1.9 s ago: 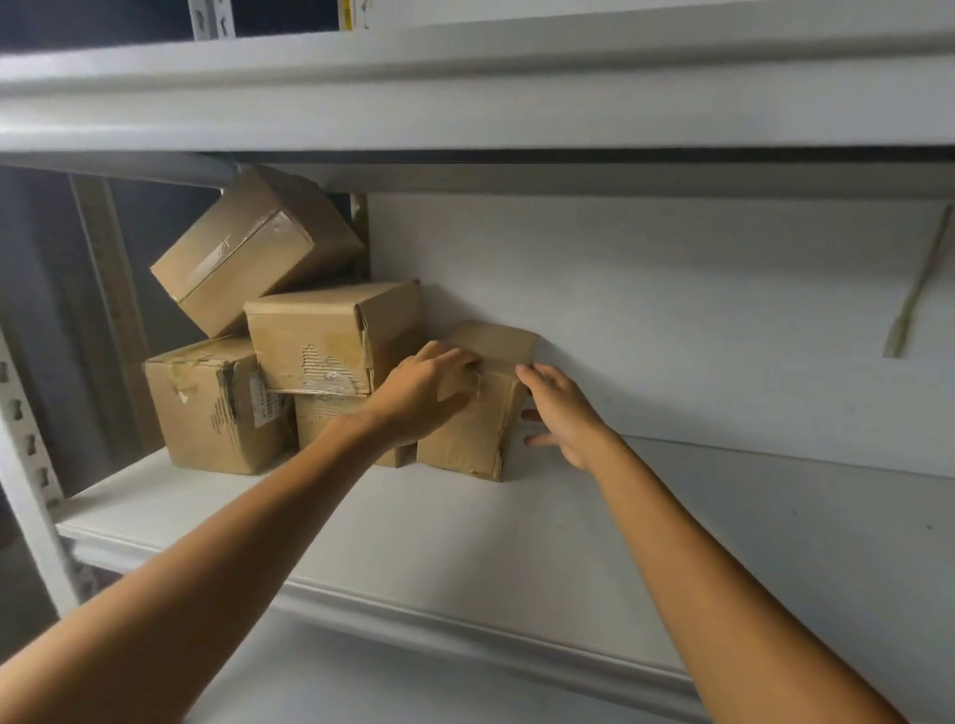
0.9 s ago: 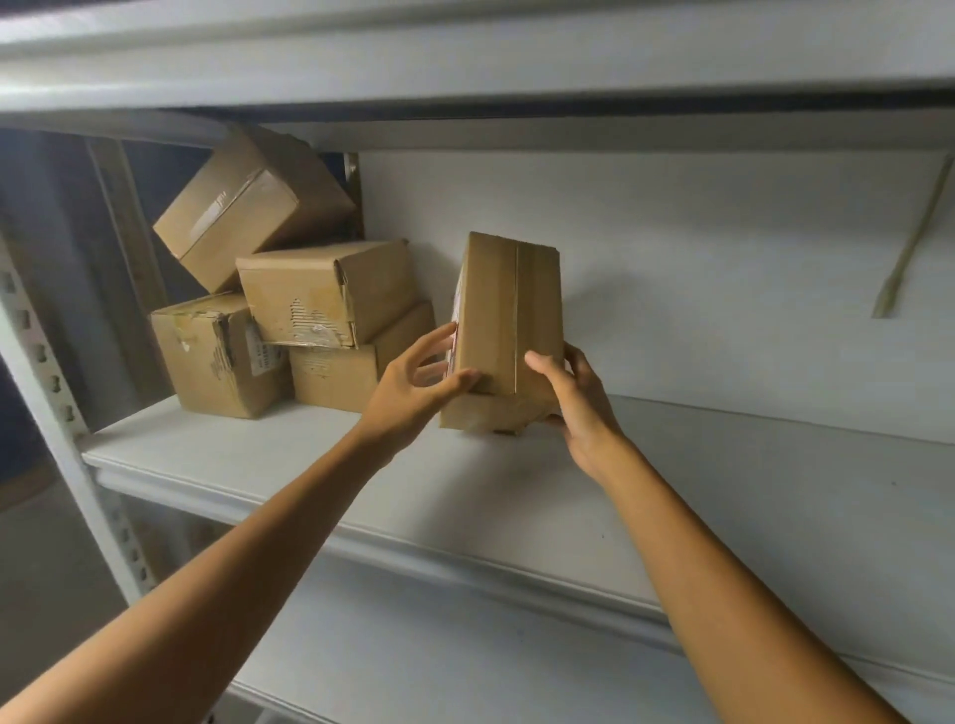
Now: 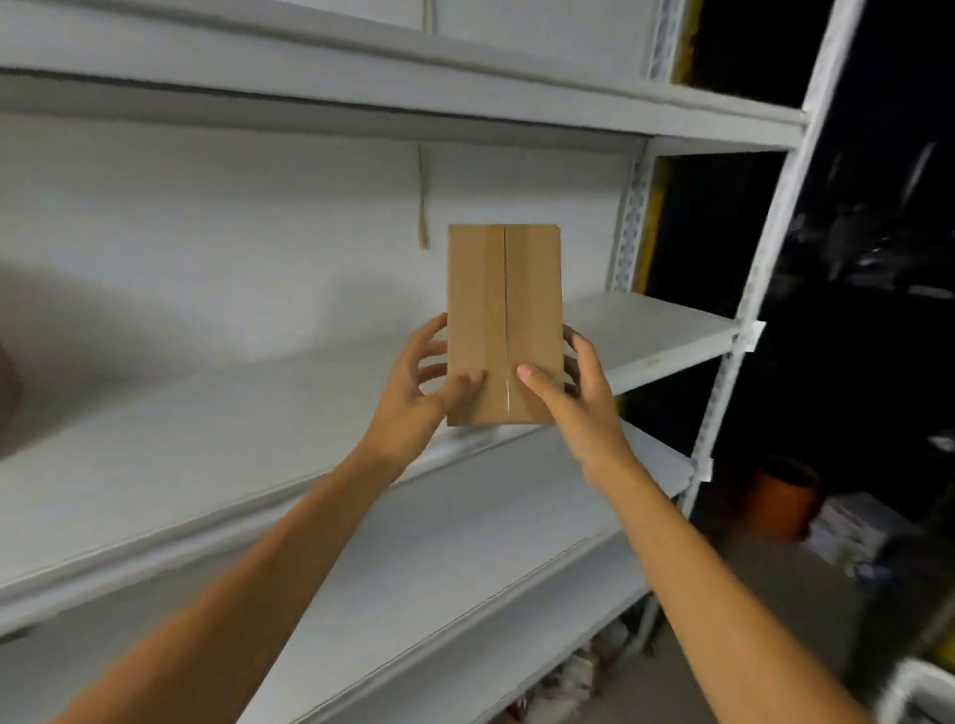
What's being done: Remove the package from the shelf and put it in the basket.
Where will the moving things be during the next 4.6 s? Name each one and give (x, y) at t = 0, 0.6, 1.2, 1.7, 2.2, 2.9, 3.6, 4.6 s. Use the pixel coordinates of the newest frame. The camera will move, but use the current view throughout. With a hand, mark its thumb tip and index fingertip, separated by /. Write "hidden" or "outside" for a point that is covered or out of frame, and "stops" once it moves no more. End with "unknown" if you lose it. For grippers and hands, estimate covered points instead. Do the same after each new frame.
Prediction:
narrow taped cardboard box: (506, 324) outside outside outside outside outside outside outside
left hand: (479, 369)/(452, 313) outside/(904, 568) outside outside outside outside outside (893, 552)/(872, 530)
right hand: (523, 361)/(552, 319) outside outside outside outside outside outside (950, 542)/(929, 524)

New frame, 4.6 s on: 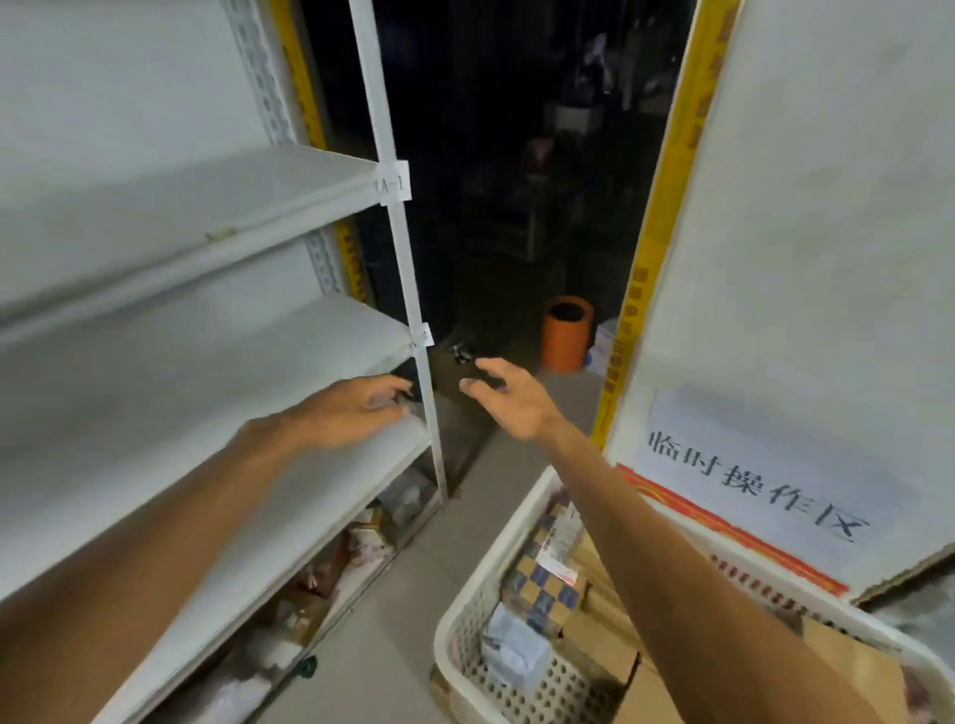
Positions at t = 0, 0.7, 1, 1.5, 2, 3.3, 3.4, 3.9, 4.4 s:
left hand: (407, 407)/(414, 385) outside unknown
right hand: (460, 384)/(474, 365) outside outside unknown

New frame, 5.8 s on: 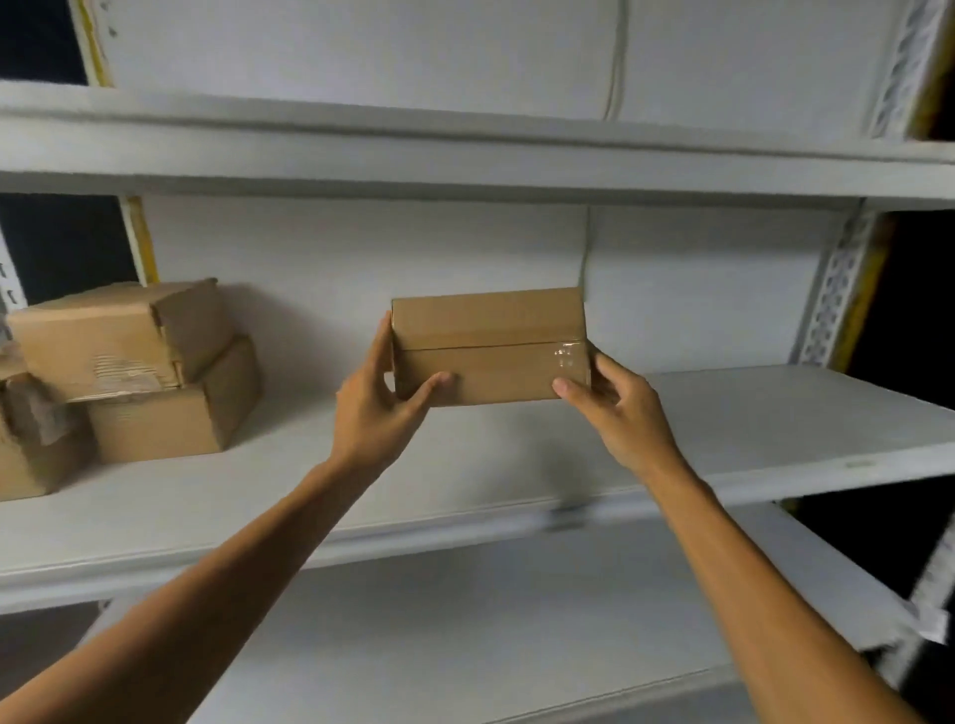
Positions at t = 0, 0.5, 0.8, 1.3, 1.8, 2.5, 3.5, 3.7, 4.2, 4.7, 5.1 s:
small cardboard box with clear tape seam: (489, 346) (954, 446) outside outside hidden hidden hidden hidden hidden hidden hidden
left hand: (449, 373)/(393, 305) (837, 484)/(774, 368) outside outside outside outside outside outside outside outside (837, 608)/(794, 548)
right hand: (557, 382)/(559, 348) outside outside unknown

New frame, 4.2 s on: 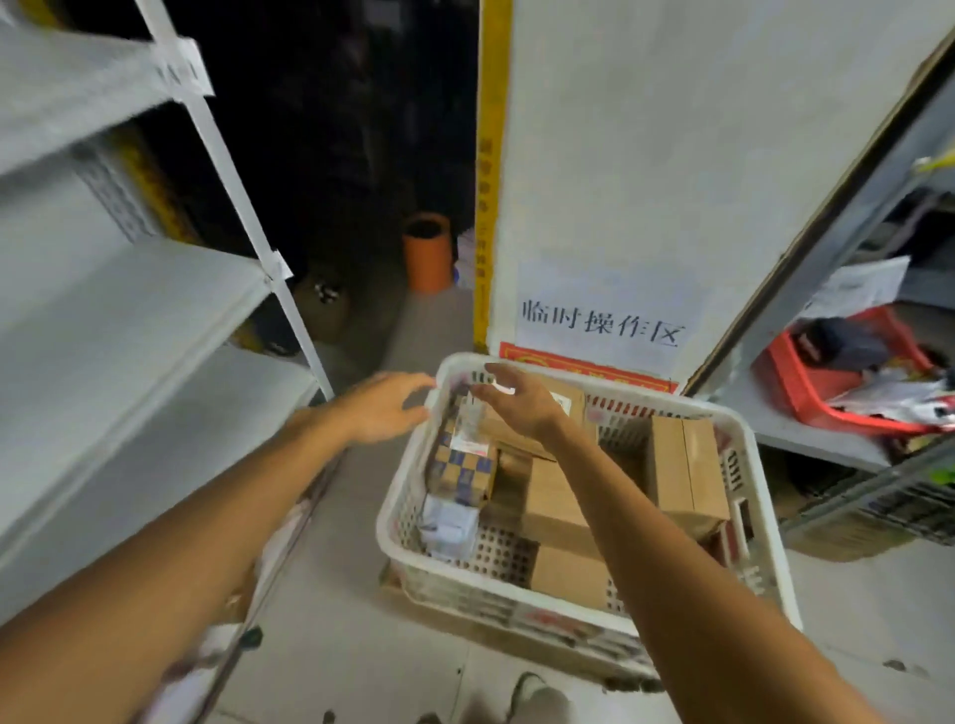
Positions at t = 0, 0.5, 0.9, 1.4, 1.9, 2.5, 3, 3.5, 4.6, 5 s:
left hand: (431, 409)/(436, 383) outside outside unknown
right hand: (466, 388)/(481, 372) (91, 259)/(107, 230) outside unknown

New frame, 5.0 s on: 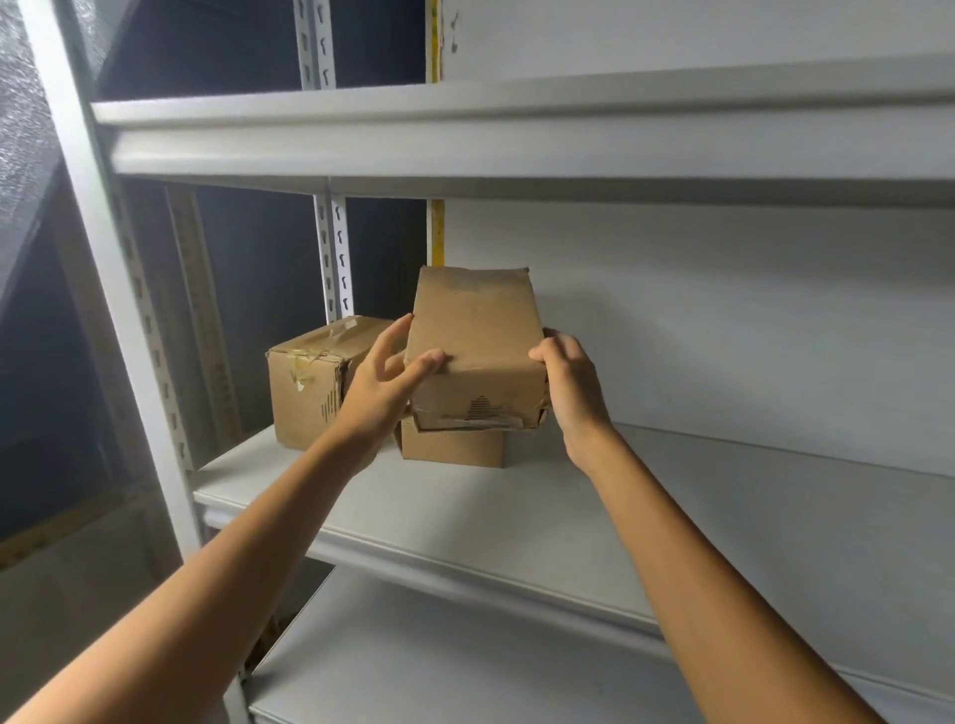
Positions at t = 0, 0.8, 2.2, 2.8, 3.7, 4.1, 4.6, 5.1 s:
cardboard box with torn patch: (476, 348) (483, 416) hidden hidden hidden hidden hidden hidden
left hand: (442, 350)/(421, 311) (439, 443)/(418, 364) unknown
right hand: (533, 348)/(528, 342) (484, 440)/(525, 395) unknown

